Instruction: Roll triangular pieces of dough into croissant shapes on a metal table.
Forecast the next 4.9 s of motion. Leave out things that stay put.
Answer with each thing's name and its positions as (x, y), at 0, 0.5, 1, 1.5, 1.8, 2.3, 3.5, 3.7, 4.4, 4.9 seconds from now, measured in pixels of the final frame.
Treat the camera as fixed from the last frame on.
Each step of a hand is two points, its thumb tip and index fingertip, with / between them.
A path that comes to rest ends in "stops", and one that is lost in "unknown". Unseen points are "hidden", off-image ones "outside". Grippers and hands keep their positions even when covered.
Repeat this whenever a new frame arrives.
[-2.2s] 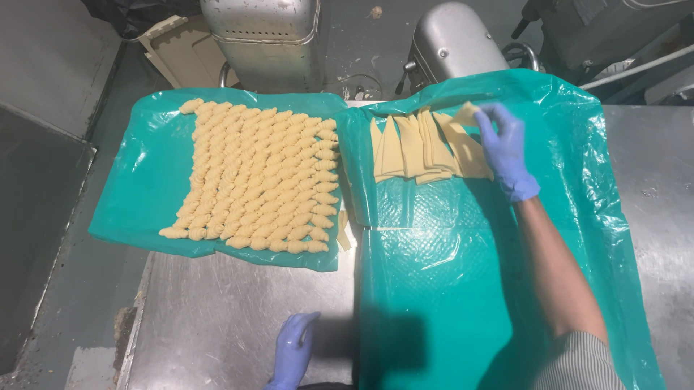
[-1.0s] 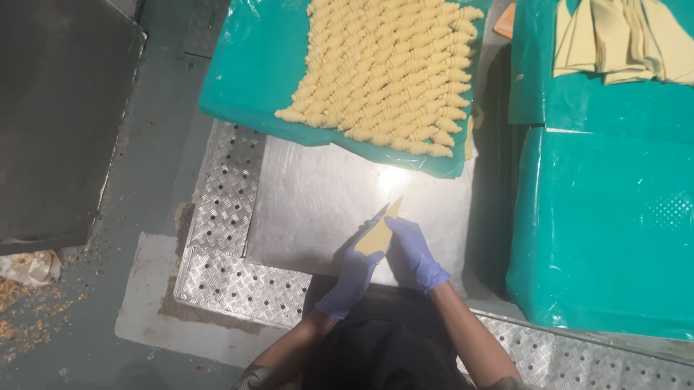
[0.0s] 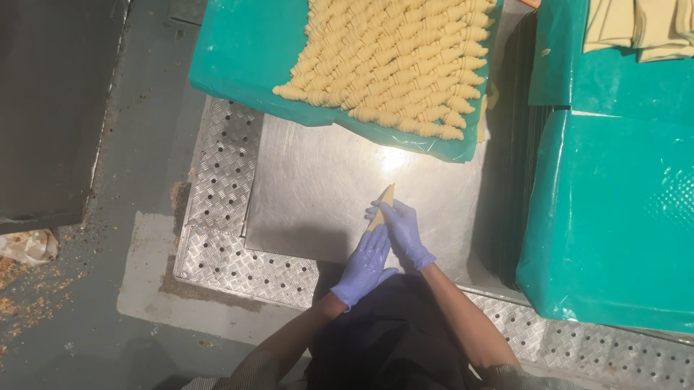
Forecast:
triangular piece of pale yellow dough: (381, 214) (384, 203) (388, 194) (387, 215) stops
left hand: (396, 268)/(387, 233) (399, 268)/(388, 229) (401, 268)/(390, 228) (364, 243)/(370, 228) (362, 241)/(368, 236) (367, 240)/(371, 237) (377, 246)/(371, 239) (377, 242)/(376, 233) stops
right hand: (382, 203)/(374, 203) (389, 160)/(380, 164) (400, 117)/(391, 122) (392, 240)/(394, 223) (394, 246)/(394, 237) (392, 244)/(391, 237) (383, 247)/(389, 239) (383, 242)/(388, 238) (384, 244)/(386, 237) (383, 242)/(384, 235)

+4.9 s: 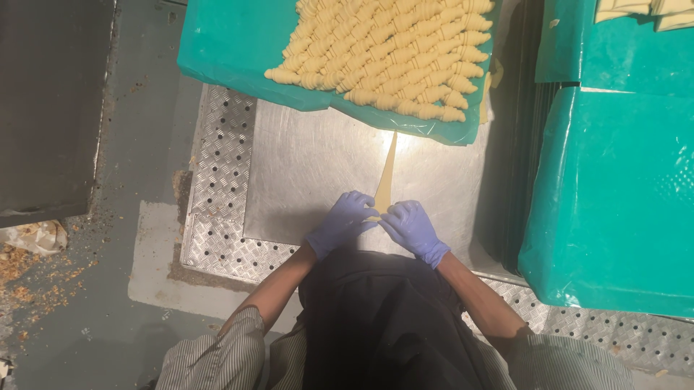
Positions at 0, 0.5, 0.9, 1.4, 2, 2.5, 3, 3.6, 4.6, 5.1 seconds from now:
triangular piece of pale yellow dough: (383, 197) (383, 197) (383, 195) (385, 191) (390, 187) (406, 196) (417, 206) (418, 209) (424, 211) (426, 208)
left hand: (376, 224)/(377, 217) (375, 218)/(376, 211) (378, 216)/(379, 204) (381, 208)/(383, 194) (381, 200)/(388, 187) (400, 212)/(407, 194) (407, 212)/(417, 200) (413, 215)/(421, 200) (417, 215)/(429, 202) (420, 215)/(431, 199)
right hand: (383, 225)/(383, 218) (382, 222)/(383, 214) (384, 216)/(385, 208) (385, 209)/(387, 198) (390, 202)/(396, 185) (405, 205)/(410, 166) (416, 211)/(415, 174) (427, 218)/(426, 181) (431, 215)/(432, 181) (433, 214)/(437, 177)

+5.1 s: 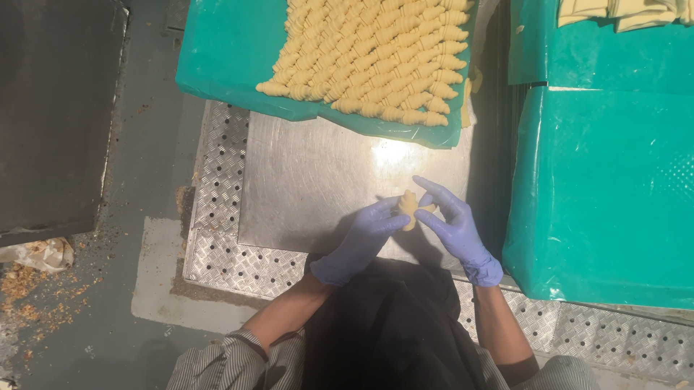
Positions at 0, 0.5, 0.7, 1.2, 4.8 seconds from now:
triangular piece of pale yellow dough: (409, 209) (410, 208) (408, 206) (406, 204) outside
left hand: (402, 215)/(414, 201) (402, 213)/(411, 197) (404, 214)/(413, 200) (401, 213)/(410, 197) (386, 213)/(387, 214)
right hand: (416, 214)/(417, 179) (419, 213)/(421, 178) (417, 213)/(419, 177) (416, 209)/(418, 176) outside

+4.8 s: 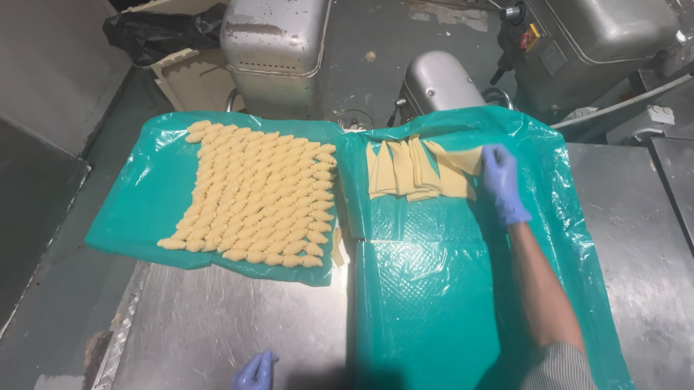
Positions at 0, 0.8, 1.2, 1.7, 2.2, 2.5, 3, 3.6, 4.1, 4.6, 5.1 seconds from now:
triangular piece of pale yellow dough: (464, 159) (257, 326) (260, 340) (259, 343) (265, 364) (268, 351) (268, 344) (275, 329) (266, 355) stops
left hand: (269, 357)/(272, 357) (258, 345)/(267, 318) (248, 358)/(261, 338) (258, 367)/(268, 350) outside outside/(274, 376) outside/(279, 370) outside/(280, 367) outside/(256, 370) outside/(243, 387) (251, 386)/(252, 383)
right hand: (481, 150)/(475, 157) (275, 328)/(274, 322) (287, 338)/(263, 350) (264, 333)/(259, 326) (264, 349)/(260, 347) (261, 352)/(257, 350) (263, 316)/(259, 317) (278, 256)/(274, 257) (261, 356)/(263, 349) outside/(274, 384) (275, 387)/(272, 380)

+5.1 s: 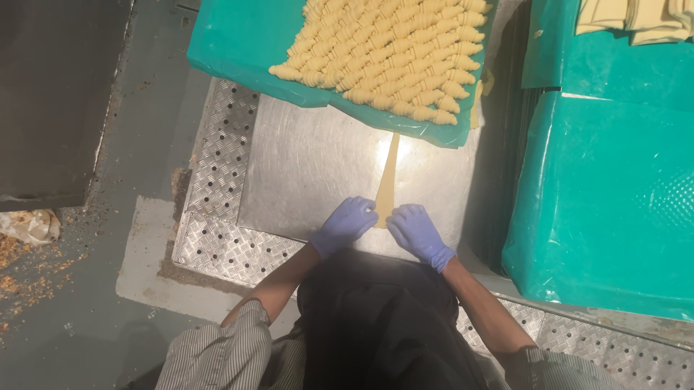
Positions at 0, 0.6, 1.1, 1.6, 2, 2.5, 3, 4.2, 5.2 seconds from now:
triangular piece of pale yellow dough: (385, 199) (385, 199) (385, 195) (384, 194) (384, 196) (383, 195) (383, 194) (385, 189) (410, 199)
left hand: (372, 222)/(373, 219) (369, 227)/(373, 218) (377, 225)/(375, 219) (377, 220)/(376, 212) (374, 223)/(376, 217) (375, 221)/(376, 212) (377, 218)/(379, 207) (382, 206)/(389, 185) (400, 201)/(414, 195)
right hand: (391, 227)/(389, 220) (391, 234)/(390, 224) (383, 226)/(389, 223) (384, 227)/(386, 222) (384, 226)/(385, 219) (383, 222)/(384, 213) (383, 217)/(384, 208) (385, 206)/(388, 194) (414, 205)/(414, 170)

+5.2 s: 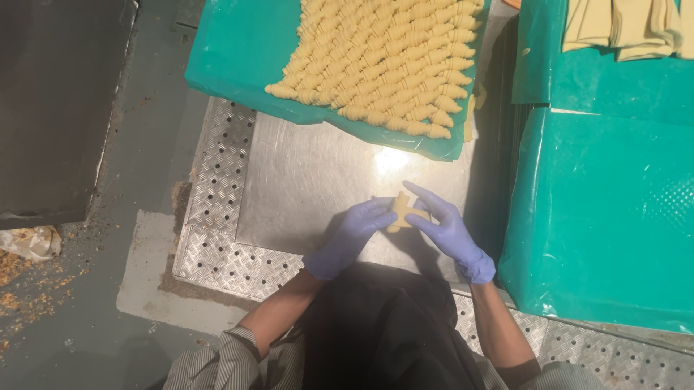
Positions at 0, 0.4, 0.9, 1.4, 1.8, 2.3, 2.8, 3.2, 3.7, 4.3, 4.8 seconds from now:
triangular piece of pale yellow dough: (402, 212) (409, 217) (409, 217) (413, 216) (411, 216) (414, 214) (411, 213) (413, 215) (412, 214) (410, 214) (406, 197)
left hand: (392, 214)/(406, 207) (401, 224)/(414, 212) (403, 222)/(415, 211) (404, 222)/(415, 210) (405, 222)/(415, 208) (405, 221)/(415, 208) (406, 219)/(413, 204) (405, 221)/(414, 207) (406, 221)/(413, 203) (405, 220)/(413, 203) (401, 201)/(411, 192)
right hand: (407, 218)/(406, 183) (415, 222)/(415, 188) (416, 223)/(415, 189) (417, 223)/(417, 189) (415, 225)/(416, 191) (420, 223)/(422, 189) (419, 223)/(421, 190) (421, 222)/(424, 189) (419, 221)/(421, 189) (420, 216)/(422, 187) (413, 193)/(416, 167)

